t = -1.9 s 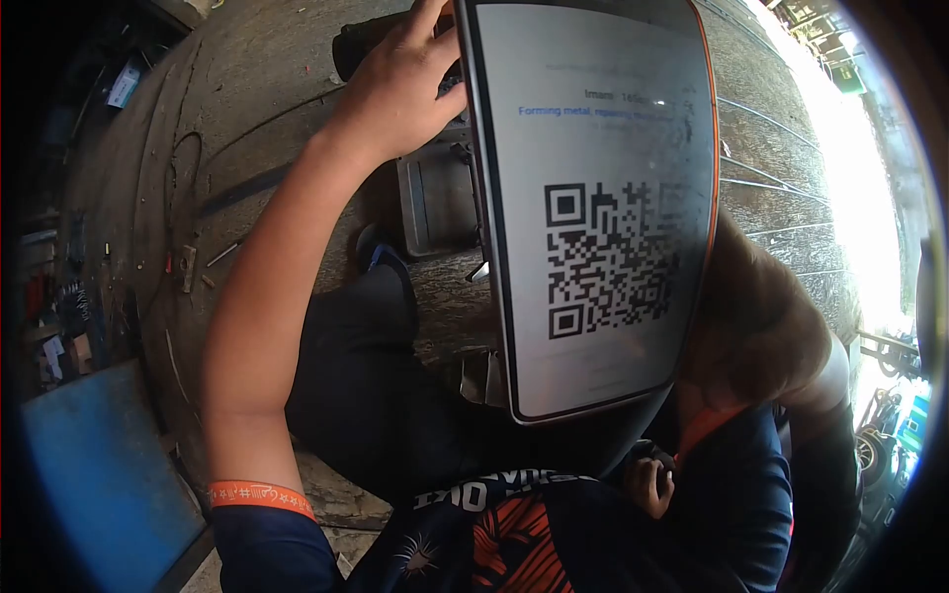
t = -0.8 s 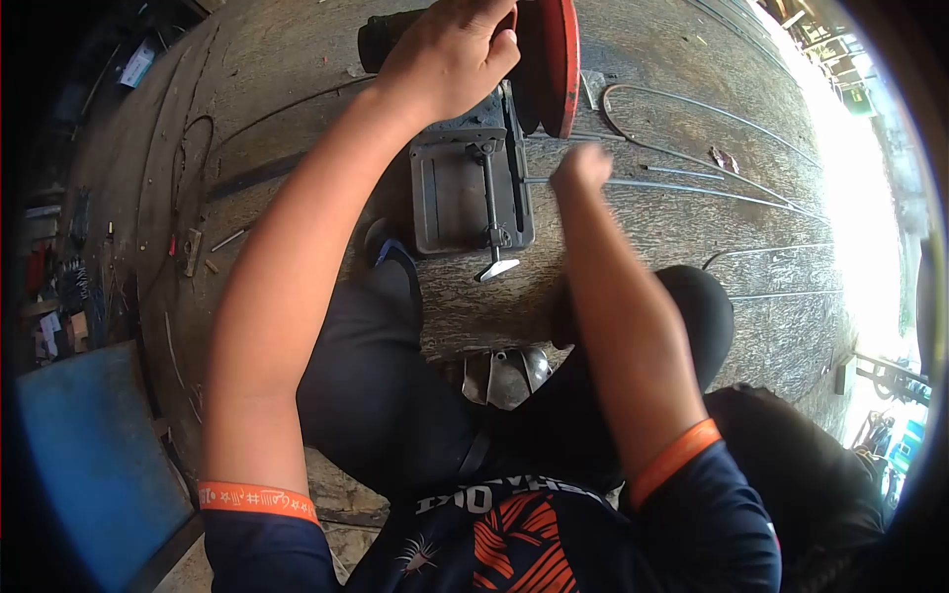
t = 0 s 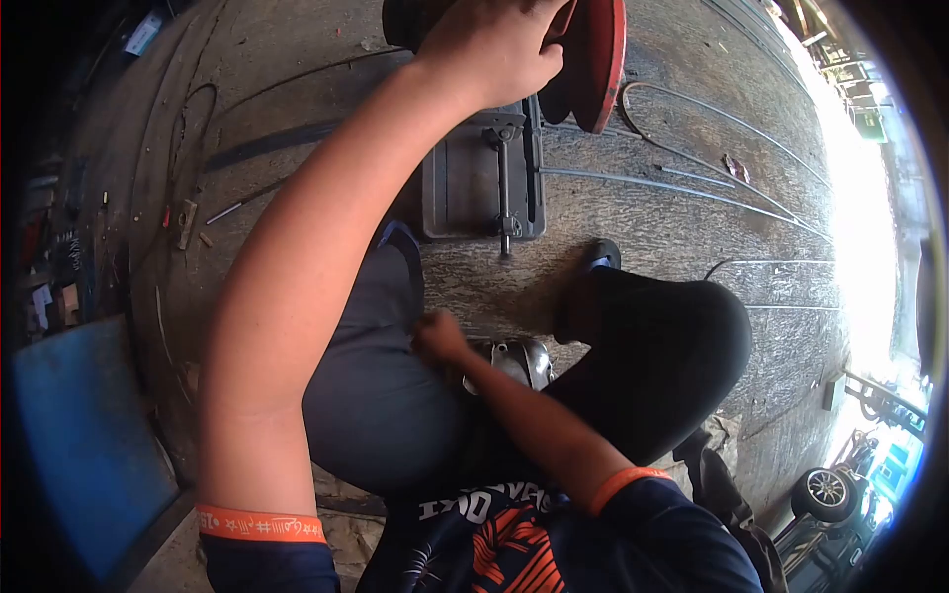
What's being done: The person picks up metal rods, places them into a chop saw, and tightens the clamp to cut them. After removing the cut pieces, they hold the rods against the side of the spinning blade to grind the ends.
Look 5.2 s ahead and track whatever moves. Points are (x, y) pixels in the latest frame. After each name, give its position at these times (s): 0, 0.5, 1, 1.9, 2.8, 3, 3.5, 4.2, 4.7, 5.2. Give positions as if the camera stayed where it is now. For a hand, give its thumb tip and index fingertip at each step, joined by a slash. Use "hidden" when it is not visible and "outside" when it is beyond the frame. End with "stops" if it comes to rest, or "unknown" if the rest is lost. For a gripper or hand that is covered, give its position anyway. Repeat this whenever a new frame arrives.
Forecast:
dark rod with shiny ends: (267, 190) (267, 190) (267, 190) (267, 190) (267, 190) (267, 190) (267, 190) (268, 172) (274, 154) (277, 151)
right hand: (426, 317)/(429, 312) (445, 292)/(454, 285) (497, 258)/(518, 259) (425, 309)/(439, 288) (392, 258)/(395, 249) (372, 224)/(376, 216) (358, 172)/(363, 165) (374, 193)/(377, 189) unknown

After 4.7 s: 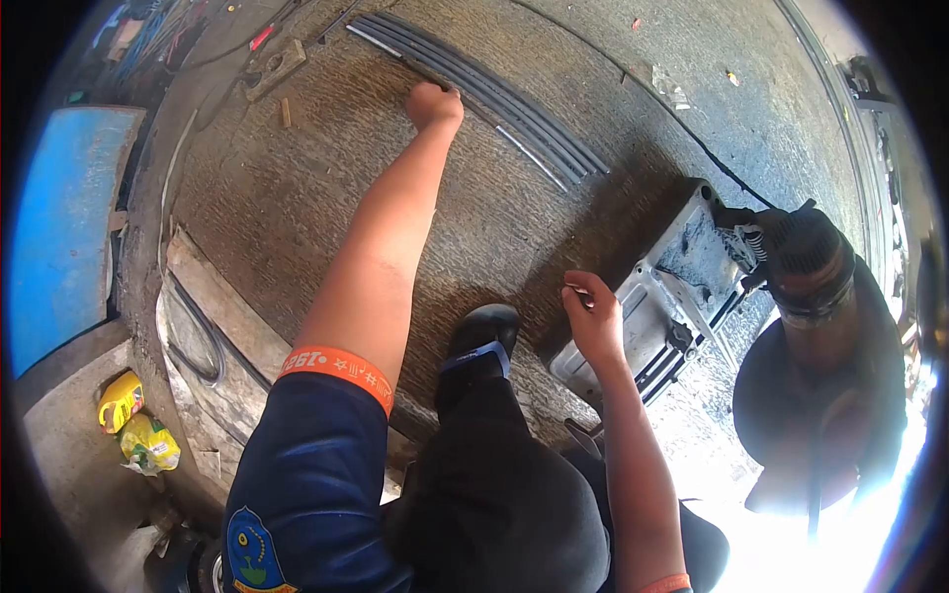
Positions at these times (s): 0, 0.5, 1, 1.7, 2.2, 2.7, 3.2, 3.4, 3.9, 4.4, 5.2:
short gray metal rod: (501, 80) (501, 80) (510, 82) (515, 94) outside hidden (741, 494) (765, 471) (793, 460) (801, 449) (837, 445)
left hand: (457, 92)/(447, 97) (465, 95)/(456, 93) (537, 101)/(545, 95) (532, 110)/(540, 107) outside unknown

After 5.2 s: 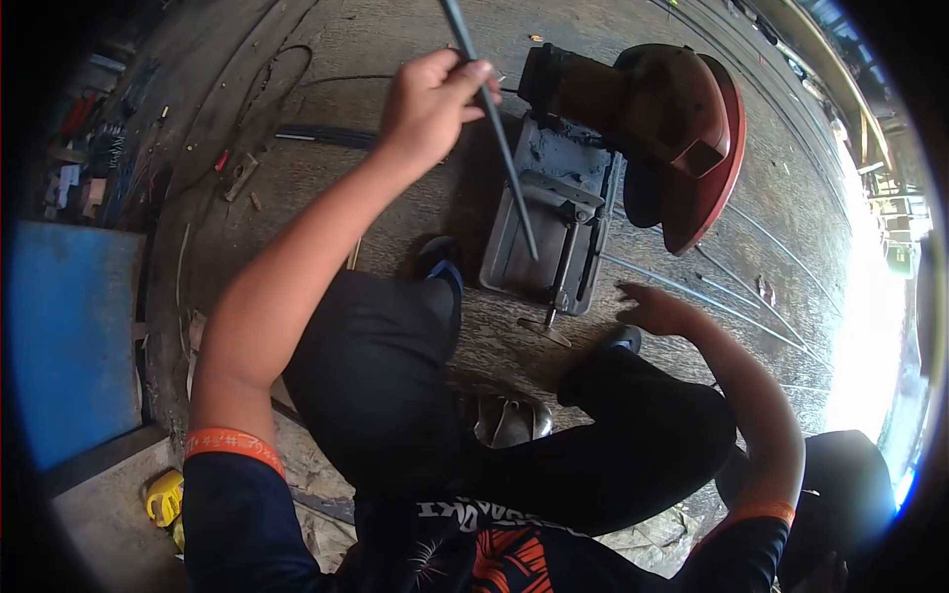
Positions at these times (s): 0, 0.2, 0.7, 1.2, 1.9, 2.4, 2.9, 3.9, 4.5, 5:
short gray metal rod: (479, 77) (433, 59) (423, 69) (435, 86) (416, 122) (429, 124) (426, 127) (423, 123) (375, 178) (445, 174)
long gray metal rod: (712, 302) (712, 302) (712, 302) (702, 259) (691, 259) (690, 254) (680, 250) (671, 247) stops
left hand: (483, 64)/(492, 74) (434, 42)/(441, 49) (417, 47)/(421, 54) (425, 60)/(430, 68) (383, 73)/(388, 77) (401, 74)/(401, 79) (394, 77)/(396, 84) (393, 71)/(392, 76) (319, 152)/(327, 154) (387, 159)/(393, 161)
right hand: (621, 314)/(619, 284) (662, 311)/(661, 311) (682, 286)/(673, 285) (665, 247)/(662, 242) (678, 249)/(677, 254) (622, 224)/(620, 227) (667, 239)/(664, 245) (660, 239)/(658, 243) (630, 284)/(625, 275) (620, 249)/(619, 245)

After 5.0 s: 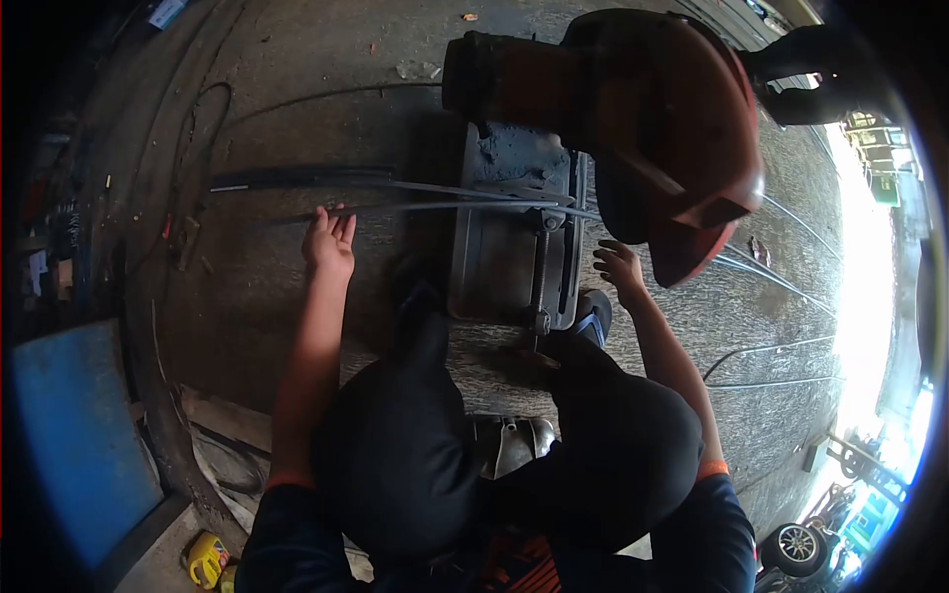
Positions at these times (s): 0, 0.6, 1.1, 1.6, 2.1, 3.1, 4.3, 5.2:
short gray metal rod: (385, 208) (414, 202) (430, 197) (431, 197) (423, 194) stops
left hand: (316, 208)/(325, 206) (377, 192)/(384, 198) (376, 183)/(384, 191) (375, 183)/(381, 188) (362, 181)/(366, 188) stops
right hand: (599, 253)/(597, 245) (634, 232)/(625, 222) (640, 221)/(628, 216) (647, 218)/(634, 211) (618, 221)/(609, 218) (627, 220)/(618, 218) (640, 220)/(626, 216) (627, 222)/(618, 219)

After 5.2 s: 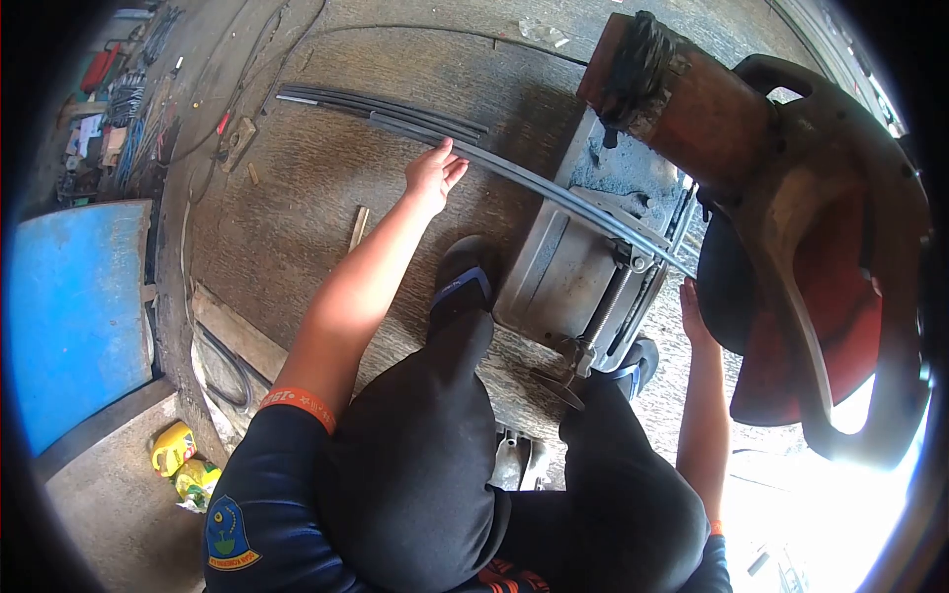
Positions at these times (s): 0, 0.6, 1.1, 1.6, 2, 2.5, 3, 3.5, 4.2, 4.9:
red chop saw head: (793, 225) (793, 225) (793, 225) (793, 225) (793, 225) (789, 305) (686, 295) (666, 320) (668, 332) (676, 343)
short gray metal rod: (507, 173) (517, 180) (514, 176) (516, 180) (522, 183) (510, 176) (470, 148) (478, 150) (488, 152) hidden
long gray metal rod: (682, 268) (678, 267) (682, 269) (680, 267) (688, 268) (735, 321) (774, 377) stops
left hand: (449, 140)/(449, 149) (449, 140)/(452, 143) (456, 141)/(458, 146) (457, 143)/(458, 147) (460, 143)/(460, 146) (457, 141)/(459, 144) (455, 141)/(462, 141) (457, 136)/(467, 134) (453, 131)/(459, 133) (450, 132)/(458, 137)
right hand: (710, 285)/(703, 277) (692, 282)/(705, 272) (693, 291)/(707, 273) (712, 283)/(728, 263) (792, 294)/(826, 273) (805, 363)/(879, 350) (653, 396)/(684, 407) (640, 400)/(696, 421) (800, 347)/(838, 308) (782, 372)/(821, 354)

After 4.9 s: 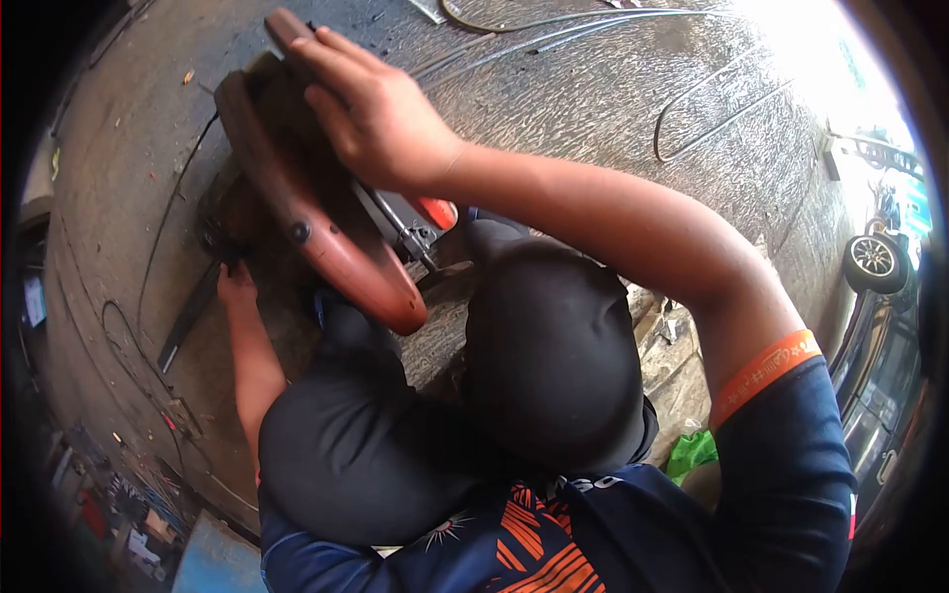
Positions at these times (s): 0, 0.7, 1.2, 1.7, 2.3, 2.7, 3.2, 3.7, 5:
red chop saw head: (319, 193) (339, 121) (322, 142) (304, 172) (300, 182) (306, 194) (305, 182) (302, 183) (305, 192)
short gray metal rod: hidden hidden hidden (277, 297) (264, 376) stops
left hand: (222, 264)/(230, 258) (233, 221)/(241, 217) (230, 241)/(239, 235) (250, 359)/(255, 353) (168, 310)/(166, 295) (323, 210)/(289, 184) (322, 223)/(294, 192) (317, 219)/(289, 190) (314, 220)/(286, 192)
right hand: (316, 98)/(305, 45) (355, 145)/(343, 59) (355, 137)/(335, 60) (343, 129)/(300, 66) (349, 152)/(311, 76) (476, 239)/(484, 233) (437, 276)/(434, 275) (433, 270)/(435, 267) (454, 256)/(455, 257)

